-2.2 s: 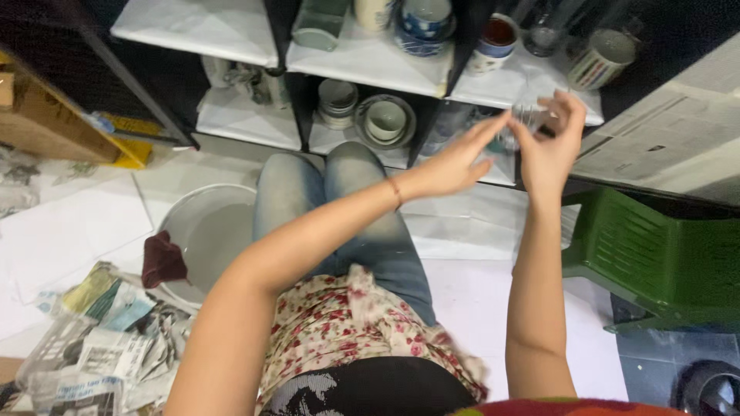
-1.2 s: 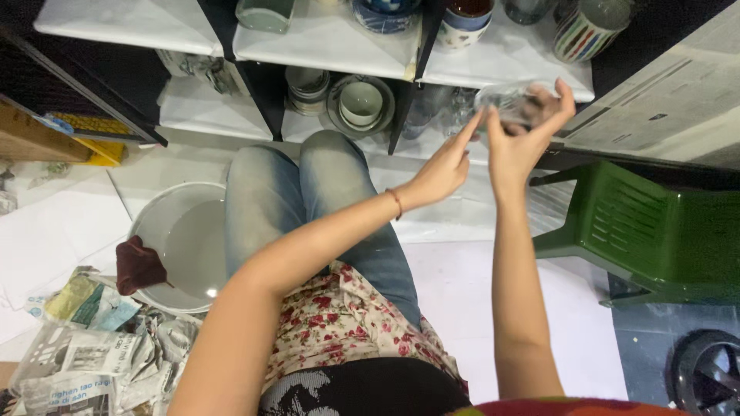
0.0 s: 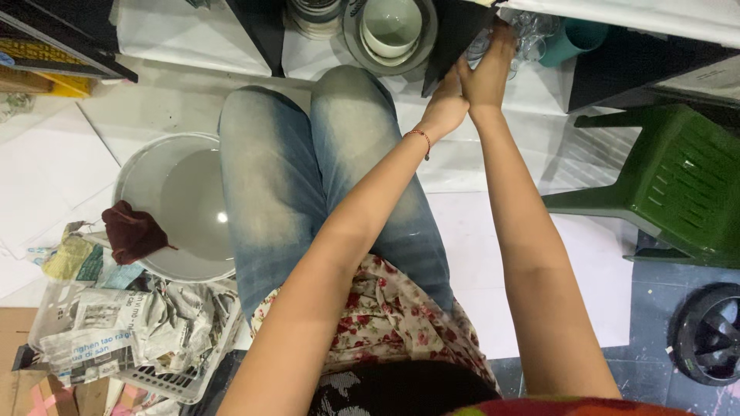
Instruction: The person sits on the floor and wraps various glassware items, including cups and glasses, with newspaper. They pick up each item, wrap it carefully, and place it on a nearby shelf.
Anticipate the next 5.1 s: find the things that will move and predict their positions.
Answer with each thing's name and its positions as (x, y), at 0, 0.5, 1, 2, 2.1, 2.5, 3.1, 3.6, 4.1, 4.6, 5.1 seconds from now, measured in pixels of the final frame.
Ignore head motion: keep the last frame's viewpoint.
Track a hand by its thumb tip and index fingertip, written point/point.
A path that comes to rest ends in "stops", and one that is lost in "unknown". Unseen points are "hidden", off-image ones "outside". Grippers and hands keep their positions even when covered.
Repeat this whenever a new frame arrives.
tall clear glass: hidden hidden outside outside (176, 6) (127, 101) (247, 222) (352, 250) (390, 235) (373, 204) (382, 159)
newspaper sheet with blue panel: outside outside outside outside outside (227, 79) (309, 174) (377, 190) (400, 177) (382, 157) (391, 118)
left hand: (467, 92)/(456, 57) (454, 109)/(462, 90) (244, 89)/(247, 92) (230, 46)/(194, 3) (230, 55)/(185, 6) (218, 109)/(160, 68) (296, 236)/(277, 174) (364, 271)/(364, 201) (389, 254)/(393, 171) (350, 211)/(363, 136) (330, 152)/(340, 114)
right hand: (462, 50)/(500, 16) (460, 94)/(478, 73) (213, 73)/(211, 60) (210, 7)/outside (193, 24)/(190, 11) (165, 103)/(158, 94) (286, 203)/(294, 183) (414, 202)/(419, 189) (429, 195)/(453, 155) (399, 186)/(402, 141) (425, 173)/(414, 139)

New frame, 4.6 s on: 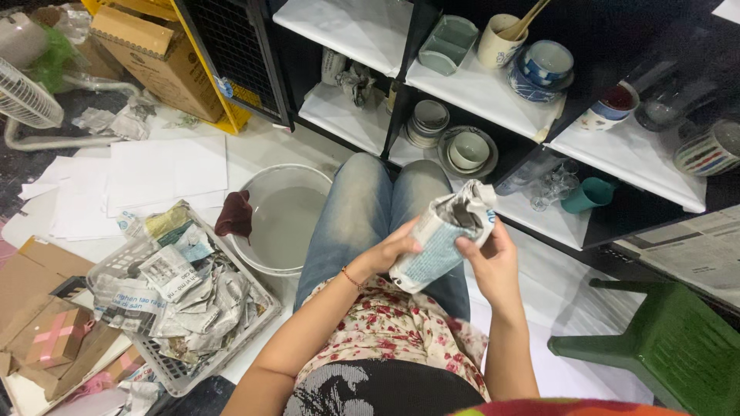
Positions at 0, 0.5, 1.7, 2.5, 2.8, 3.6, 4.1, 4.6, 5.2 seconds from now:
tall clear glass: (442, 240) (454, 220) (646, 205) (609, 235) (583, 227) (581, 219) stops
newspaper sheet with blue panel: (444, 237) (457, 214) (536, 261) (472, 270) (475, 266) (522, 237) (452, 223) (453, 213) (449, 213)
left hand: (420, 248)/(440, 211) (417, 211)/(427, 197) (523, 226)/(547, 220) (512, 252)/(545, 246) (524, 254)/(545, 246) (564, 241)/(578, 225) (460, 163)/(475, 157) (410, 216)/(409, 218) (390, 251)/(400, 218)
right hand: (460, 241)/(469, 213) (479, 241)/(477, 218) (656, 195)/(678, 206) (590, 236)/(641, 226) (562, 229)/(604, 218) (574, 281)/(568, 250) (480, 246)/(509, 234) (477, 246)/(480, 235) (498, 258)/(508, 257)

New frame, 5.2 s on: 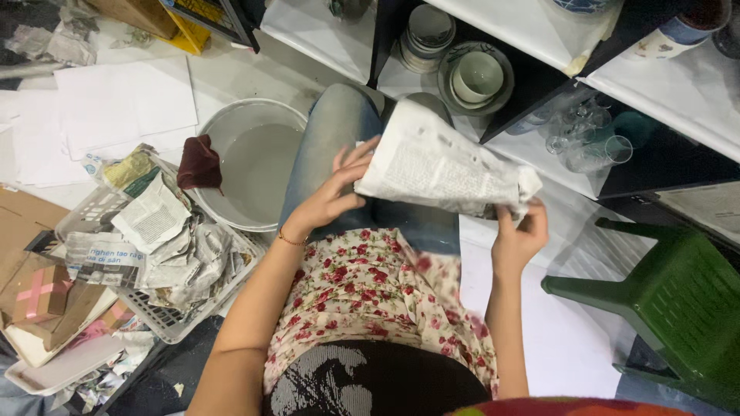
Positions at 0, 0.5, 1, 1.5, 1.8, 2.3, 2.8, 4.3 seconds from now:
newspaper sheet with blue panel: (445, 165) (411, 195) (402, 199) (458, 183) (428, 182) (389, 217) (285, 206) (174, 276)
left hand: (374, 209)/(386, 167) (373, 202)/(370, 190) (408, 233)/(434, 189) (438, 199)/(458, 189) (406, 201)/(418, 178) (363, 172)/(358, 180) (272, 188)/(287, 175) (220, 268)/(200, 257)
right hand: (500, 206)/(512, 206) (471, 212)/(463, 221) (459, 212)/(458, 226) (483, 211)/(518, 175) (439, 207)/(443, 187) (433, 204)/(429, 202) (338, 211)/(311, 212) (202, 279)/(200, 269)

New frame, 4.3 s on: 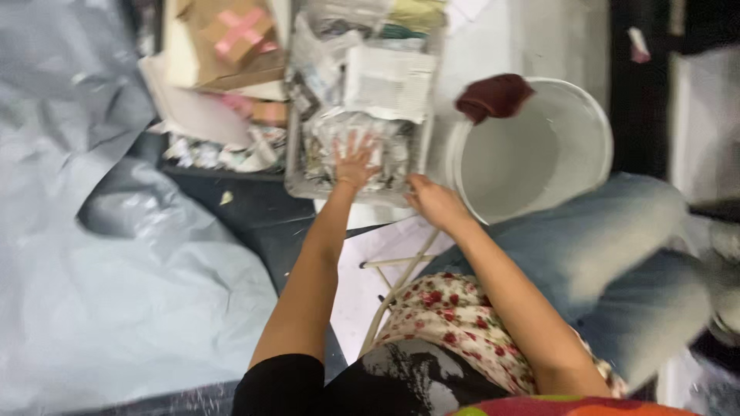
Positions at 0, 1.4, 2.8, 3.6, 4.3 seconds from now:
newspaper sheet with blue panel: (353, 136) (382, 133) stops
left hand: (383, 166)/(377, 139) (719, 158)/(732, 135) outside outside outside
right hand: (407, 196)/(409, 182) outside outside outside outside

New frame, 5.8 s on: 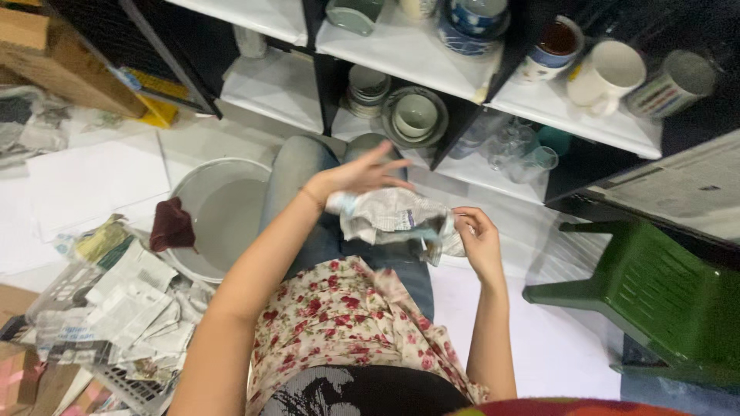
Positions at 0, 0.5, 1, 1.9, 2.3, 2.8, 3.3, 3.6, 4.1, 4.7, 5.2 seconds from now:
newspaper sheet with yellow-brown photo: (393, 220) (378, 161) (305, 195) (287, 196) (286, 193) (278, 205) (274, 204) (310, 195) (285, 209) (268, 218) (304, 227)
left hand: (384, 147)/(408, 165) (333, 187)/(348, 180) (298, 217)/(315, 204) (225, 252)/(253, 246) (274, 222)/(288, 216) (295, 233)/(308, 211) (305, 230)/(305, 218) (311, 228)/(315, 221) (319, 234)/(314, 217) (313, 266)/(306, 224) (305, 246)/(322, 236)
right hand: (453, 218)/(454, 211) (417, 223)/(428, 193) (367, 175)/(364, 173) (335, 182)/(335, 174) (336, 192)/(334, 179) (336, 218)/(323, 176) (328, 220)/(341, 189) (336, 209)/(341, 194) (309, 250)/(300, 197) (293, 247)/(284, 211) (324, 225)/(330, 195)

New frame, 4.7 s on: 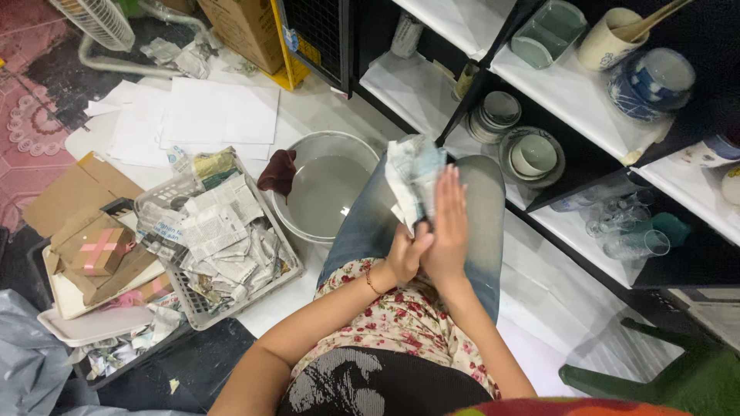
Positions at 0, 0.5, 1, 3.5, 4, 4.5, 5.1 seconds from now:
newspaper sheet with yellow-brown photo: (414, 179) (427, 202) (351, 187) (240, 245) stops
tall newspaper-wrapped item: (407, 36) (407, 36) (407, 36) hidden (388, 79) (303, 101) (370, 153)
left hand: (430, 238)/(433, 199) (415, 219)/(430, 218) (326, 201)/(332, 193) unknown
right hand: (427, 213)/(444, 177) (454, 206)/(469, 183) (356, 175)/(363, 162) unknown

